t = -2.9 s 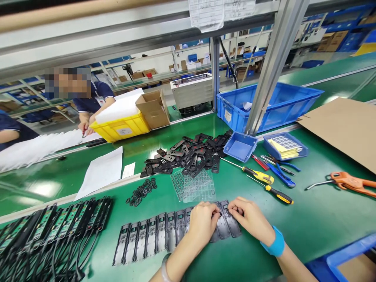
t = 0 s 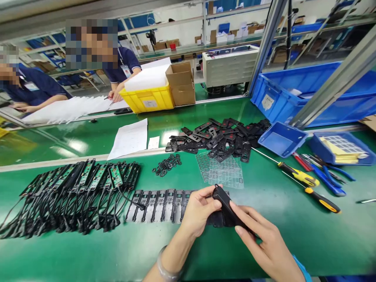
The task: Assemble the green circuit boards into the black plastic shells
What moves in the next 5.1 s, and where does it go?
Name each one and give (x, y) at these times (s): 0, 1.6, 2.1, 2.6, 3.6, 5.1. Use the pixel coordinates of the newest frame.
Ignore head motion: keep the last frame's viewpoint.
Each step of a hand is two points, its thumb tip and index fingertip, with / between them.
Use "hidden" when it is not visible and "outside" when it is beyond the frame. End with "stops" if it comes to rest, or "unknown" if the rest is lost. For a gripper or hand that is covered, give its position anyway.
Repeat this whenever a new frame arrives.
black plastic shell cover: (226, 206) (275, 197) stops
black plastic shell cover: (233, 205) (233, 205) (233, 205) (227, 205) (216, 209) (267, 198)
green circuit board with cable: hidden (122, 175) (197, 180) (256, 205) (222, 207) hidden
left hand: (223, 202)/(222, 186) (143, 179)/(136, 171) (190, 194)/(183, 172) (226, 197)/(229, 186) (214, 202)/(214, 189) (123, 184)/(123, 184)

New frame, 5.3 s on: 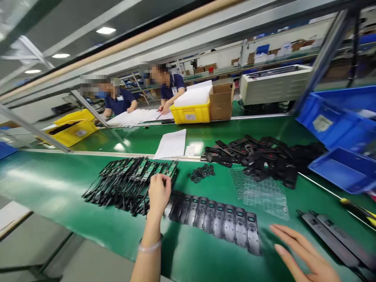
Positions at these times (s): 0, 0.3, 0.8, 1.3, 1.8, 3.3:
black plastic shell cover: (253, 233) (253, 233) (258, 229) (256, 230) (253, 232) (313, 240)
green circuit board with cable: (167, 172) (274, 225) (281, 230) (263, 231) hidden hidden
left hand: (168, 178)/(168, 179) (244, 218)/(246, 209) (255, 222)/(258, 208) (255, 225)/(253, 209) (249, 220)/(247, 211) (184, 185)/(185, 187)
right hand: (278, 249)/(270, 228) (291, 237)/(260, 215) (297, 250)/(281, 223) (269, 255)/(258, 226) (266, 247)/(260, 240) (255, 246)/(244, 226)

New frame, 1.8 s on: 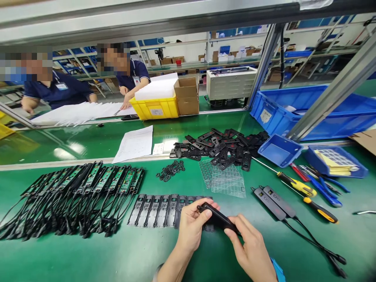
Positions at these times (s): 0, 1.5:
black plastic shell cover: (217, 218) (260, 211)
left hand: (213, 209)/(212, 200) (148, 189)/(149, 190)
right hand: (228, 228)/(224, 223) (219, 230)/(211, 214)

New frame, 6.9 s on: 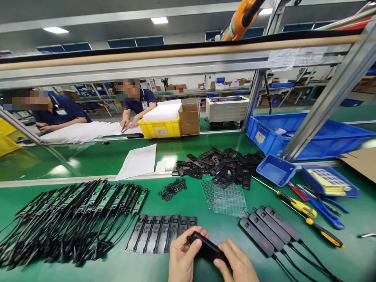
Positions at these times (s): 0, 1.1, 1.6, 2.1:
black plastic shell cover: (209, 248) hidden (244, 238) (244, 238)
black plastic shell cover: (193, 223) (193, 223) (193, 223) (200, 237)
green circuit board with cable: (139, 201) (136, 202) (200, 223) (211, 230)
left hand: (201, 238)/(200, 229) (144, 212)/(146, 207) (185, 229)/(188, 223) (195, 231)/(198, 216)

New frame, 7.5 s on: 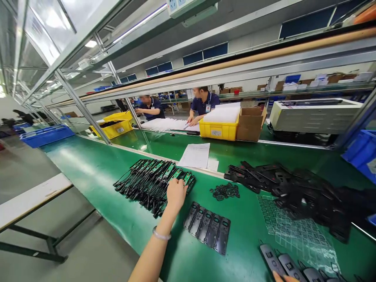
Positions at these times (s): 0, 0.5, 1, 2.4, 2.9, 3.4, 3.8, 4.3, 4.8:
black plastic shell cover: (223, 236) (224, 235) (239, 256) (233, 251) (242, 248) (259, 242) stops
black plastic shell cover: (213, 230) (213, 230) (213, 230) (213, 230) (213, 230) (213, 230) (217, 228) (233, 242) (236, 242)
green circuit board with cable: (183, 178) (263, 253) hidden hidden hidden hidden hidden hidden hidden
green circuit board with cable: hidden hidden hidden hidden (183, 182) (189, 184) (253, 247) (242, 242) hidden
left hand: (186, 186)/(187, 185) (229, 231)/(235, 225) (239, 244)/(239, 230) (234, 243)/(230, 227) (185, 195)/(187, 192) (185, 197)/(184, 196) (216, 219)/(226, 213) (225, 234)/(225, 218) (225, 233)/(225, 221)

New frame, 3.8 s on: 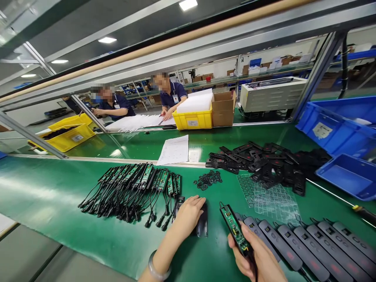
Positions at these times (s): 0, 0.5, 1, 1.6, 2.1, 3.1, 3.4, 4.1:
black plastic shell cover: (203, 220) (216, 233) (218, 232) (219, 229) (218, 239) (226, 223) stops
black plastic shell cover: (190, 218) (190, 218) (190, 218) (190, 218) (193, 217) (197, 217) (210, 231) (215, 240)
green circuit board with cable: (236, 229) (225, 228) hidden hidden hidden hidden hidden hidden
green circuit board with cable: hidden hidden hidden hidden hidden (245, 232) (222, 228) hidden
left hand: (201, 211)/(210, 202) (208, 226)/(208, 209) (208, 226)/(207, 213) (205, 222)/(206, 207) (197, 218)/(196, 206) (190, 206)/(198, 197) (204, 223)/(203, 208) (205, 228)/(204, 217)
right hand: (240, 223)/(232, 237) (231, 245)/(220, 218) (227, 253)/(215, 231) (231, 251)/(221, 231) (223, 253)/(219, 232) (254, 221)/(233, 220) (233, 243)/(222, 217) (228, 248)/(221, 237)

